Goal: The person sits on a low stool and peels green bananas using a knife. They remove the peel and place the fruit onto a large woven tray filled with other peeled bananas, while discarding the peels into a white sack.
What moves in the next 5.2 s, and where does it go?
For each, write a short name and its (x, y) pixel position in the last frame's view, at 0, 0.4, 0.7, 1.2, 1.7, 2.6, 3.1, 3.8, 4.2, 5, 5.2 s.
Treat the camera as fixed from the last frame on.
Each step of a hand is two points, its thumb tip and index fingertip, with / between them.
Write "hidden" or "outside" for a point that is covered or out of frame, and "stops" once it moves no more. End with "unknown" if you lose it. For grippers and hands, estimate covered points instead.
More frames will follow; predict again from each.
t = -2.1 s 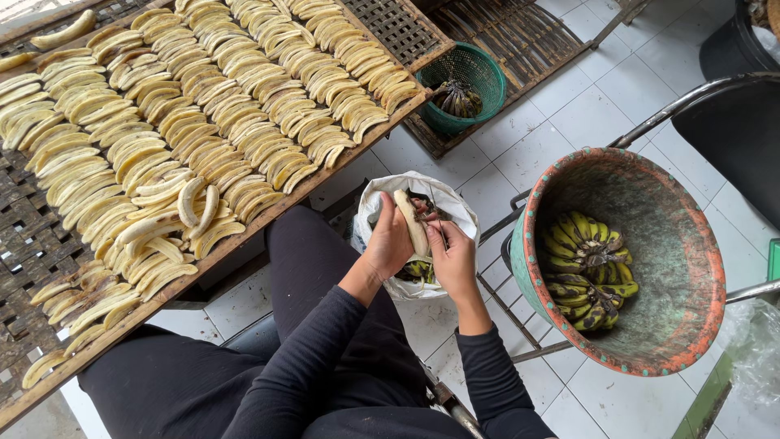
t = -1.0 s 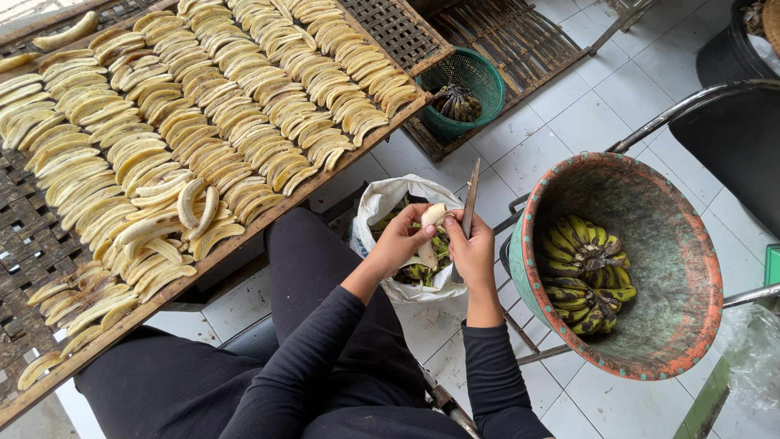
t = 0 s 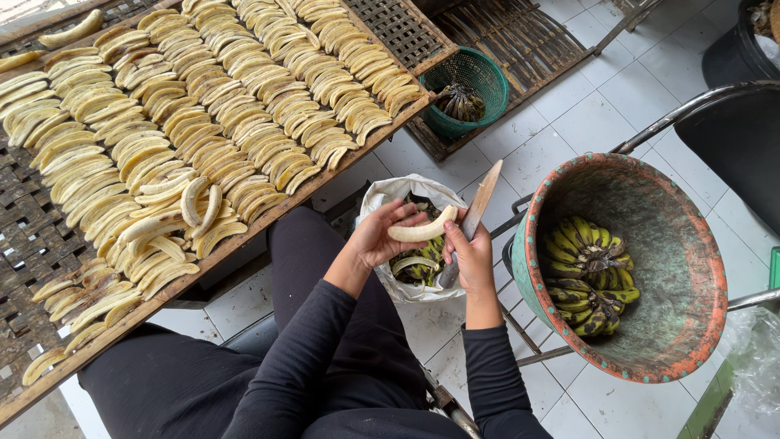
metal knife: (472, 219) (411, 247) (380, 256) (383, 252) (407, 232) (425, 190) (650, 247) (601, 275) (641, 247) (513, 248) (488, 246)
small banana: (423, 230) (381, 226) (358, 213) (361, 212) (394, 224) (345, 226) (287, 213) (200, 194) stops
small banana: hidden hidden hidden hidden hidden hidden hidden (614, 251) (645, 232) (457, 215) (444, 214)
left hand: (397, 202)/(417, 208) (351, 196)/(362, 184) (320, 182)/(333, 162) (330, 181)/(346, 162) (370, 185)/(392, 177) (336, 193)/(353, 192) (220, 145)/(193, 120) (349, 186)/(350, 174) (388, 164)/(389, 155) (452, 230)/(457, 200) (447, 235)/(467, 212)
right hand: (446, 222)/(445, 213) (408, 257)/(409, 225) (390, 270)/(384, 235) (392, 264)/(386, 230) (406, 247)/(401, 215) (440, 208)/(437, 168) (627, 254)/(642, 249) (619, 241)/(626, 254) (611, 235)/(632, 228) (521, 254)/(515, 221) (488, 258)/(492, 221)

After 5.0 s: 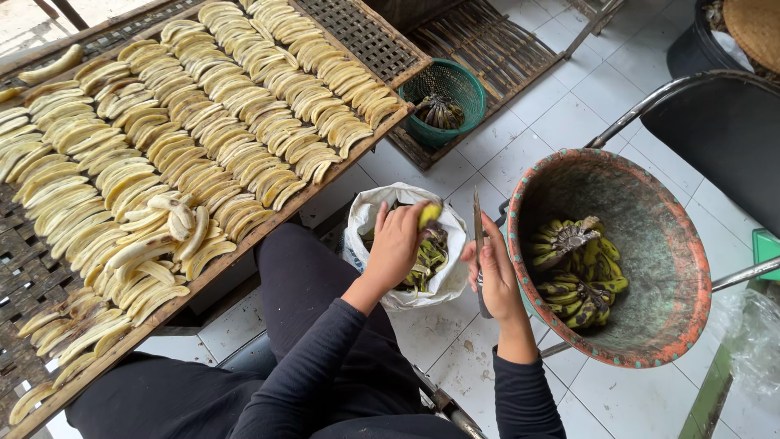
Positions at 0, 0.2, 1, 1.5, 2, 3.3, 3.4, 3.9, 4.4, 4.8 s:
metal knife: (479, 244) (454, 244) (443, 246) (432, 257) (408, 265) (440, 227) (441, 227) (443, 230) (453, 226) (416, 236)
small banana: (425, 217) (412, 217) (398, 212) (383, 216) (407, 234) (411, 229) (410, 229) (409, 233) (341, 220) (372, 224)
left hand: (422, 232)/(423, 202) (416, 236)/(432, 213) (389, 213)/(396, 192) (370, 204)/(385, 201) (399, 220)/(415, 229) (412, 234)/(416, 225) (409, 232)/(415, 224) (409, 233)/(415, 228) (317, 206)/(330, 202) (359, 211)/(369, 208)
right hand: (486, 248)/(478, 217) (455, 255)/(456, 219) (453, 229)/(431, 239) (432, 240)/(424, 239) (416, 275)/(402, 247) (417, 233)/(417, 225) (417, 232)/(416, 222) (419, 231)/(419, 230) (432, 232)/(433, 223) (400, 242)/(398, 236)

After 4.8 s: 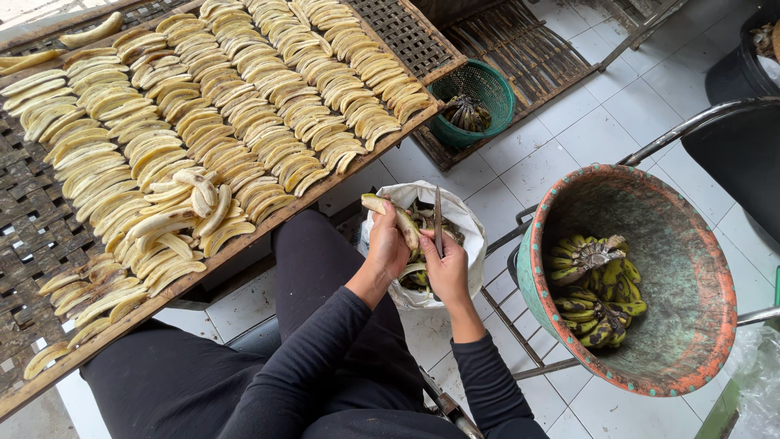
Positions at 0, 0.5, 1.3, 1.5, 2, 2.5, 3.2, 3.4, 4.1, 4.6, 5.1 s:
metal knife: (439, 234) (472, 225) (470, 227) (469, 232) (403, 254) (386, 256) (410, 238) (419, 240) (479, 220) (670, 270) (603, 281)
small banana: (395, 217) (418, 236) (433, 224) (437, 225) (372, 218) (373, 215) (400, 233) (405, 236) (338, 222) (208, 182) (203, 191)
left hand: (383, 202)/(394, 201) (432, 252)/(436, 232) (426, 241)/(435, 221) (421, 224)/(423, 198) (350, 188)/(368, 185) (352, 182)/(372, 173) (381, 197)/(402, 197) (390, 200)/(411, 199) (333, 195)/(338, 199) (200, 180)/(193, 173) (233, 171)/(237, 164)
right hand: (422, 238)/(420, 232) (471, 226)/(472, 218) (442, 230)/(444, 222) (438, 232)/(447, 224) (409, 272)/(404, 239) (398, 271)/(392, 237) (410, 252)/(407, 219) (413, 248)/(412, 214) (472, 230)/(493, 201) (656, 250)/(678, 256) (629, 234)/(618, 248)

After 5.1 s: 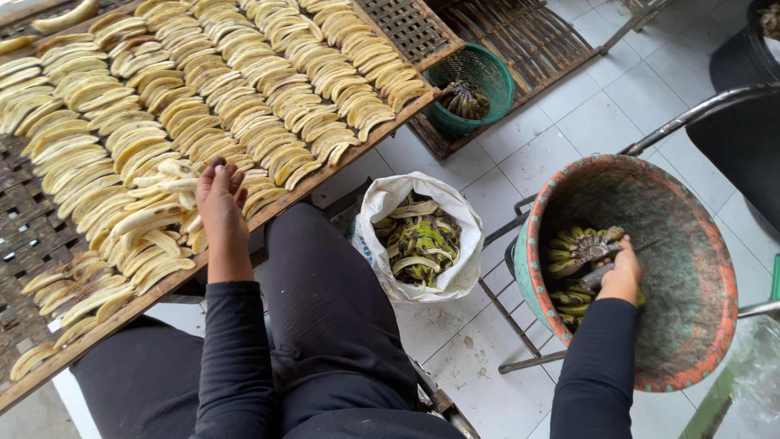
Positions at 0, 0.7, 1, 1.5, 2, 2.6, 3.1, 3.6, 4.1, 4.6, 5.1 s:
metal knife: (600, 273) (486, 228) (447, 237) (433, 240) (447, 251) (443, 244) (462, 230) (441, 240) (421, 231) (434, 235) (440, 232)
small banana: (625, 248) (459, 208) (398, 221) (406, 228) (413, 224) (388, 207) (413, 238) (394, 229) (402, 232) (409, 233) (414, 238)
left hand: (219, 168)/(223, 160) (426, 227)/(422, 193) (397, 205)/(405, 206) (409, 236)/(415, 211) (411, 233)/(408, 205) (393, 208)/(376, 181) (411, 223)/(426, 223) (396, 215)/(403, 209) (402, 225)/(407, 217) (407, 223)/(416, 217) (424, 238)/(415, 224)
right hand: (627, 226)/(615, 240) (456, 242)/(467, 220) (443, 248)/(447, 214) (435, 255)/(437, 222) (462, 230)/(438, 240) (435, 241)/(431, 229) (451, 228)/(450, 226) (429, 239)/(422, 232) (412, 237)/(416, 227) (420, 233)/(423, 223) (429, 229)/(429, 231)

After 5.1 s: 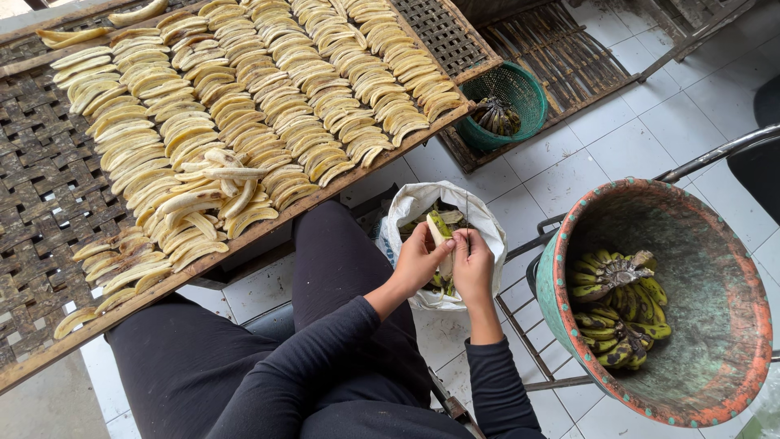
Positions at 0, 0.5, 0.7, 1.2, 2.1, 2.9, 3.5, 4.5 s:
metal knife: (468, 238) (491, 231) (484, 234) (423, 255) (411, 253) (451, 252) (670, 266) (685, 274)
small banana: (441, 241) (438, 228) (454, 235) (392, 227) (392, 225) (401, 233) (247, 179) (247, 184)
left hand: (451, 243)/(443, 229) (447, 243)/(437, 202) (458, 253)/(451, 203) (371, 199)/(390, 192) (369, 189)/(390, 174) (383, 199)/(413, 191) (222, 165)/(232, 153) (283, 158)/(284, 150)
right hand: (457, 234)/(456, 236) (470, 238)/(475, 225) (455, 238)/(460, 230) (423, 263)/(429, 225) (413, 264)/(409, 232) (424, 242)/(426, 206) (683, 247)/(676, 250) (656, 271)/(666, 272)

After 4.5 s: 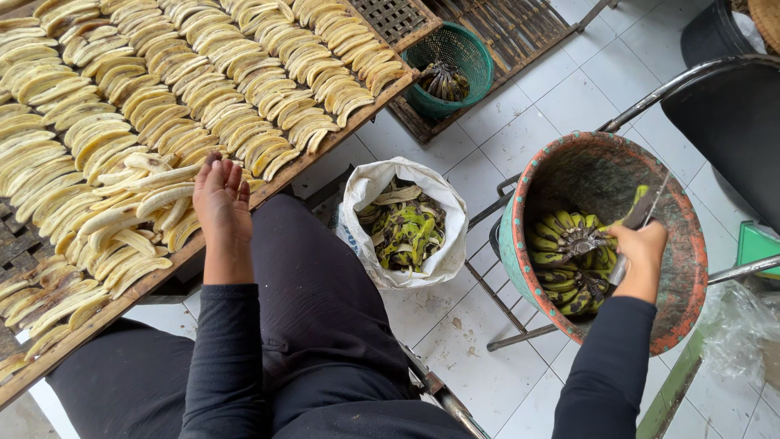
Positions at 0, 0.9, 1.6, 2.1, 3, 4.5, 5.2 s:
metal knife: (637, 228) (485, 245) (466, 260) (460, 250) (437, 242) (446, 246) (487, 208)
small banana: (637, 210) (443, 225) (424, 233) (426, 228) (405, 211) (396, 211) (403, 234)
bunch of green bananas: (573, 239) (565, 221) stops
left hand: (218, 163)/(217, 154) (432, 249)/(438, 212) (411, 237)/(440, 219) (411, 243)/(425, 218) (387, 204)/(407, 210) (384, 209)/(397, 203) (397, 229)/(412, 212)
right hand: (612, 228)/(620, 228) (493, 242)/(474, 217) (462, 241)/(449, 224) (468, 225)/(442, 226) (432, 256)/(430, 219) (445, 225)/(440, 197) (467, 196)/(468, 197)

